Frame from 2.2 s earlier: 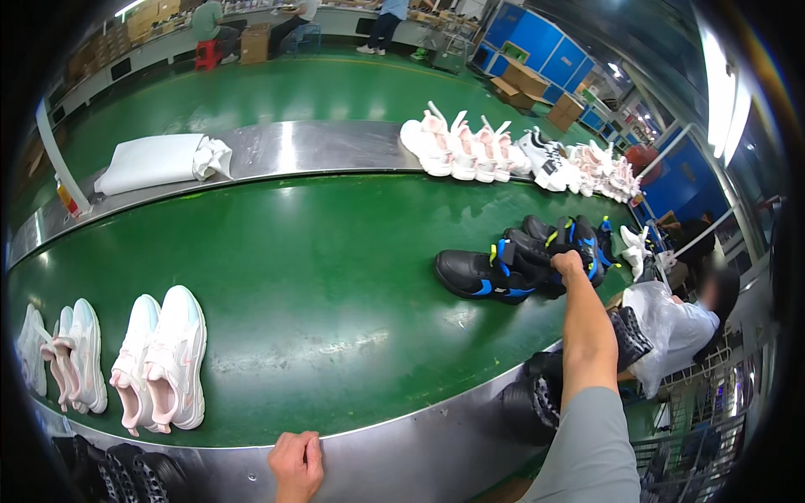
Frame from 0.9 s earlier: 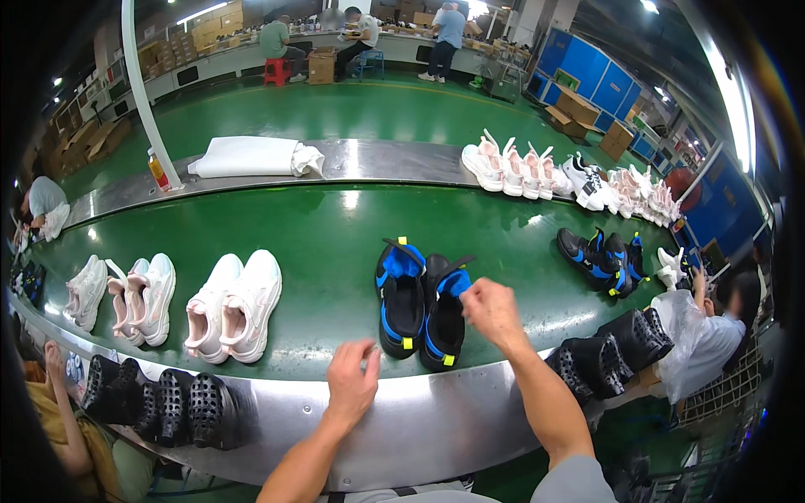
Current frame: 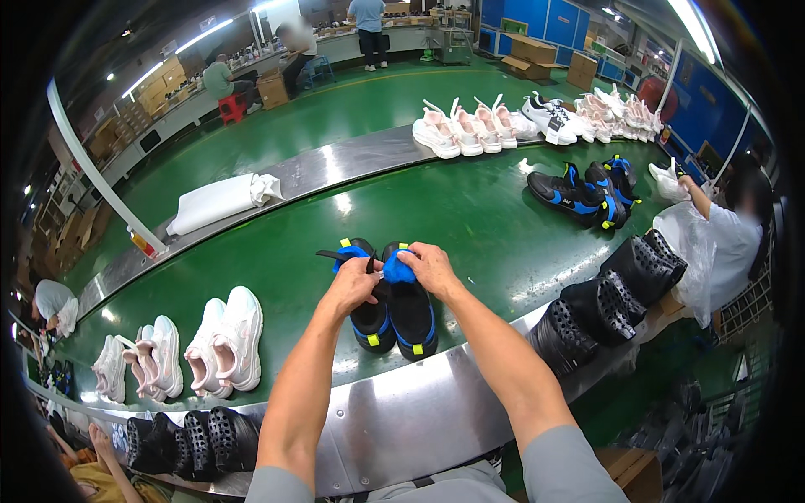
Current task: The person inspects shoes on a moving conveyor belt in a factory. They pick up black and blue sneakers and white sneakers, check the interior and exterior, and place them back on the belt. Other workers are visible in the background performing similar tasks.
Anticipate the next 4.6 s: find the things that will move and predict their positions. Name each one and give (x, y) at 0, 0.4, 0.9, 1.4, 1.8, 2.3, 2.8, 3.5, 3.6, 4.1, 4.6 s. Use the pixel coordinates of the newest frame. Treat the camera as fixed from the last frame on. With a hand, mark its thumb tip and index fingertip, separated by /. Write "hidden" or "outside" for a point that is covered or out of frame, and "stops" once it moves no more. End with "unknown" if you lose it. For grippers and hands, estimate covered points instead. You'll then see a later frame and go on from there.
black and blue sneaker (left foot): (366, 299) (362, 288) (357, 310) (344, 316) stops
black and blue sneaker (right foot): (409, 304) (406, 304) (393, 298) (393, 298) (393, 298) (393, 298) (395, 301) (378, 300) (407, 297) stops
black perforated plastic shoe insert: hidden hidden (619, 303) (615, 299) (528, 309) (414, 318) hidden hidden hidden hidden hidden
left hand: (379, 274)/(385, 270) (374, 292)/(364, 268) (382, 364)/(377, 342) (413, 358)/(417, 349) (503, 342)/(475, 267) (380, 288)/(345, 255) (376, 278)/(377, 272) (377, 352)/(363, 349) (404, 337)/(391, 333) (230, 443)/(228, 439) (223, 455)/(186, 453)
right hand: (399, 252)/(407, 256) (398, 256)/(407, 255) (439, 310)/(445, 290) (625, 314)/(639, 308) (553, 338)/(560, 320) (421, 334)/(444, 344) (391, 310)/(412, 308) (415, 337)/(419, 321) (425, 329)/(429, 314) (409, 349)/(411, 344) (347, 389)/(346, 367)

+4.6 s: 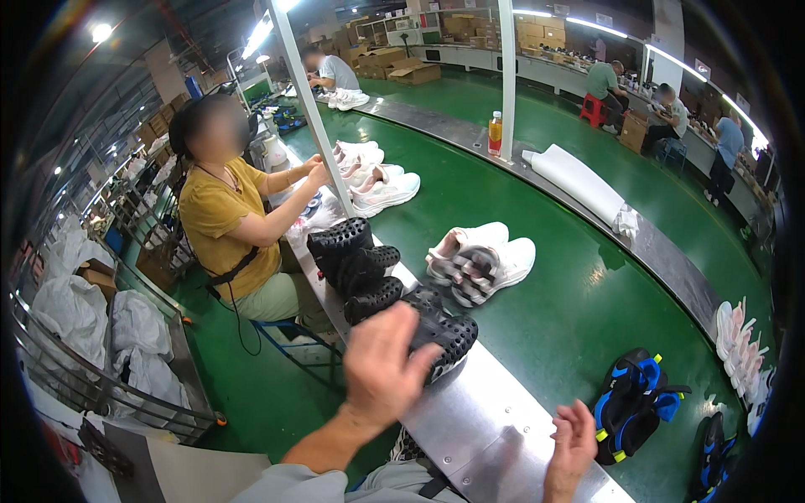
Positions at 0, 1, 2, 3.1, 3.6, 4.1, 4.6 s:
black and blue sneaker (left foot): (623, 400) (623, 400) (600, 387) (604, 390) (585, 370) (584, 339) (584, 339)
black and blue sneaker (right foot): (648, 417) (648, 417) (648, 417) (648, 417) (632, 403) (616, 360) (616, 360)
black and blue sneaker (left foot): (711, 455) (711, 455) (711, 455) (711, 455) (711, 455) (711, 455) (693, 443)
black perforated plastic shoe insert: (424, 317) (586, 433) hidden hidden hidden hidden hidden
left hand: (432, 350)/(412, 314) (613, 407)/(610, 381) (619, 371)/(621, 367) (595, 380)/(605, 362) (575, 360)/(583, 343) (602, 453)/(612, 449) (593, 476)/(598, 475)
right hand: (563, 421)/(572, 405) (576, 457)/(572, 467) (605, 395)/(604, 398) (619, 381)/(639, 359) (619, 417)/(623, 411) (698, 424)/(700, 419) unknown

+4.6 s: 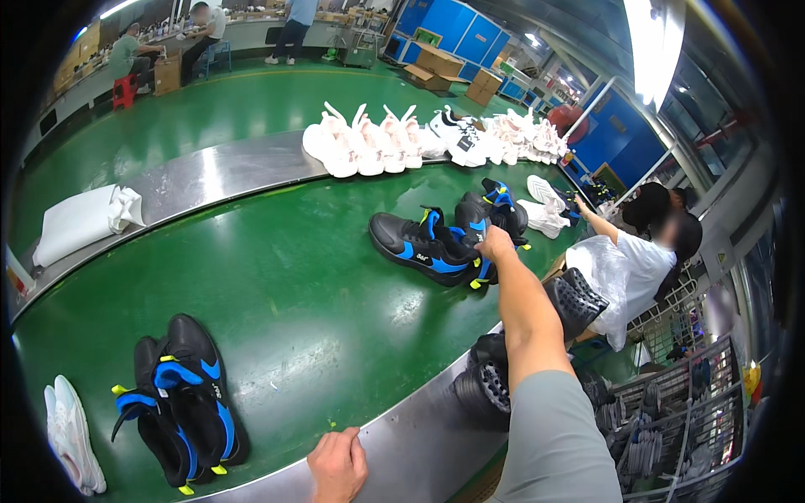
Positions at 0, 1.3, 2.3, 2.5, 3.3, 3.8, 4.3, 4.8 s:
black and blue sneaker (left foot): (421, 248) (320, 307) (272, 380) (271, 380) (265, 370) (254, 392) stops
black and blue sneaker (right foot): (477, 233) (374, 294) (316, 350) (308, 348) (296, 331) (285, 322) stops
black perforated plastic shoe insert: hidden hidden hidden hidden (545, 354) (534, 346) (462, 377) (326, 375)
left hand: (355, 438)/(357, 435) (358, 433)/(357, 423) (293, 328)/(285, 320) (283, 327)/(277, 326) (305, 415)/(304, 398) (307, 443)/(306, 436) (450, 446)/(379, 342) (329, 397)/(280, 329)
right hand: (477, 248)/(485, 240) (396, 302)/(385, 295) (315, 300)/(317, 299) (309, 297)/(312, 301) (325, 354)/(331, 332) (555, 362)/(568, 345) (510, 414)/(504, 394) (353, 423)/(376, 416)

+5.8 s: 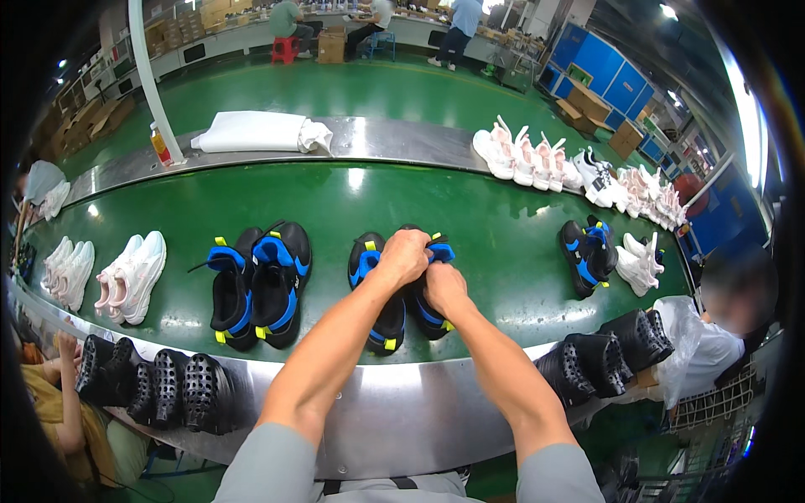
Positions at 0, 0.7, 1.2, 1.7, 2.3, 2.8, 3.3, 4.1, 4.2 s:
black and blue sneaker (left foot): (376, 296) (376, 296) (376, 296) (376, 296) (376, 296) (399, 295) (392, 296) (398, 300) (400, 302)
black and blue sneaker (right foot): (429, 287) (443, 292) (443, 292) (443, 292) (443, 292) (443, 292) (443, 292) (456, 292) (462, 293)
black perforated plastic shoe insert: (170, 384) (170, 384) (174, 389) (372, 367) (384, 355) (419, 301) hidden hidden hidden
left hand: (429, 253)/(425, 248) (411, 368)/(397, 343) (178, 420)/(151, 412) (350, 397)/(321, 347) (384, 316)/(361, 287) (410, 262)/(407, 240) (393, 262)/(389, 257) (389, 294)/(390, 265) (387, 297)/(392, 269)
right hand: (430, 279)/(431, 277) (461, 335)/(470, 310) (373, 364)/(373, 356) (382, 374)/(358, 382) (387, 382)/(405, 387) (440, 320)/(457, 324) (384, 299)/(405, 292) (464, 328)/(463, 317) (469, 325)/(468, 312)

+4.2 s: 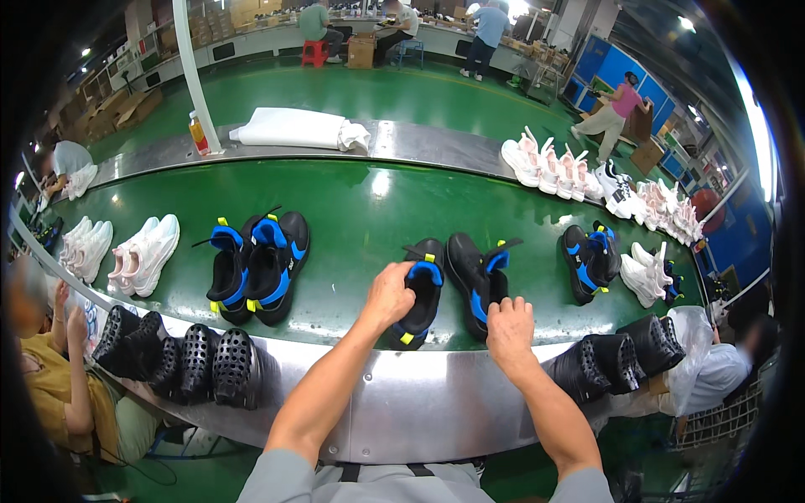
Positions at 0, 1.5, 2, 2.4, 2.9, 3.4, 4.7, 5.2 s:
black and blue sneaker (left foot): (418, 294) (412, 290) (417, 293) (426, 296) (428, 344) (440, 356) (421, 291) (453, 289)
black and blue sneaker (right foot): (478, 285) (530, 300) (530, 300) (530, 300) (530, 300) (530, 300) (530, 300) (536, 291)
left hand: (406, 288)/(412, 261) (408, 303)/(413, 302) (391, 301)/(381, 290) (380, 314)/(396, 286) (387, 330)/(422, 306) (397, 334)/(435, 322) (400, 298)/(382, 284) (454, 293)/(447, 276)
right hand: (483, 321)/(483, 308) (462, 247)/(448, 269) (446, 245)/(443, 248) (452, 283)/(459, 280) (439, 339)/(445, 340) (432, 347)/(444, 350) (489, 289)/(502, 273) (479, 283)/(477, 254)

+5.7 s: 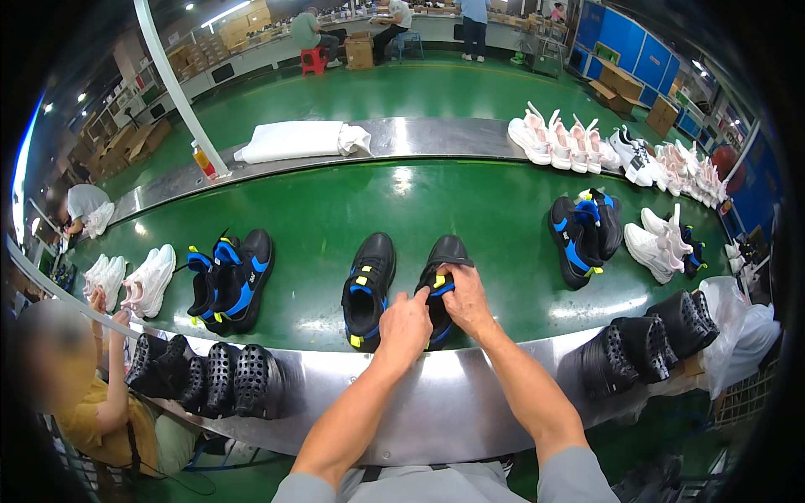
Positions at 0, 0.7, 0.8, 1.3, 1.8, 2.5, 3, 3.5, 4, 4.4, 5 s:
black and blue sneaker (left foot): (369, 290) (369, 290) (369, 290) (369, 290) (369, 290) (369, 290) (369, 290) (369, 290) (350, 282) (343, 289) (343, 289)
black and blue sneaker (right foot): (441, 289) (446, 290) (442, 291) (432, 290) (424, 286) (440, 290) (441, 286) (434, 289) (391, 282) stops
black and blue sneaker (right foot): (604, 225) (604, 225) (604, 225) (604, 225) (604, 225) (604, 225) (604, 225) (604, 225) (604, 225) (592, 220) (580, 228)
left hand: (423, 307)/(420, 298) (436, 290)/(445, 277) (436, 293)/(444, 281) (421, 318)/(423, 311) (432, 317)/(419, 322) (424, 310)/(409, 318) (445, 315)/(438, 312) (417, 309)/(402, 298) (343, 327)/(336, 313) (433, 359)/(437, 350) (435, 362)/(441, 355)
right hand: (445, 288)/(437, 274) (429, 305)/(445, 309) (430, 304)/(443, 310) (422, 313)/(437, 311) (465, 271)/(455, 291) (443, 293)/(440, 308) (457, 303)/(461, 318) (439, 295)/(448, 282) (398, 287)/(405, 282) (593, 231)/(606, 218) (568, 243)/(573, 251)

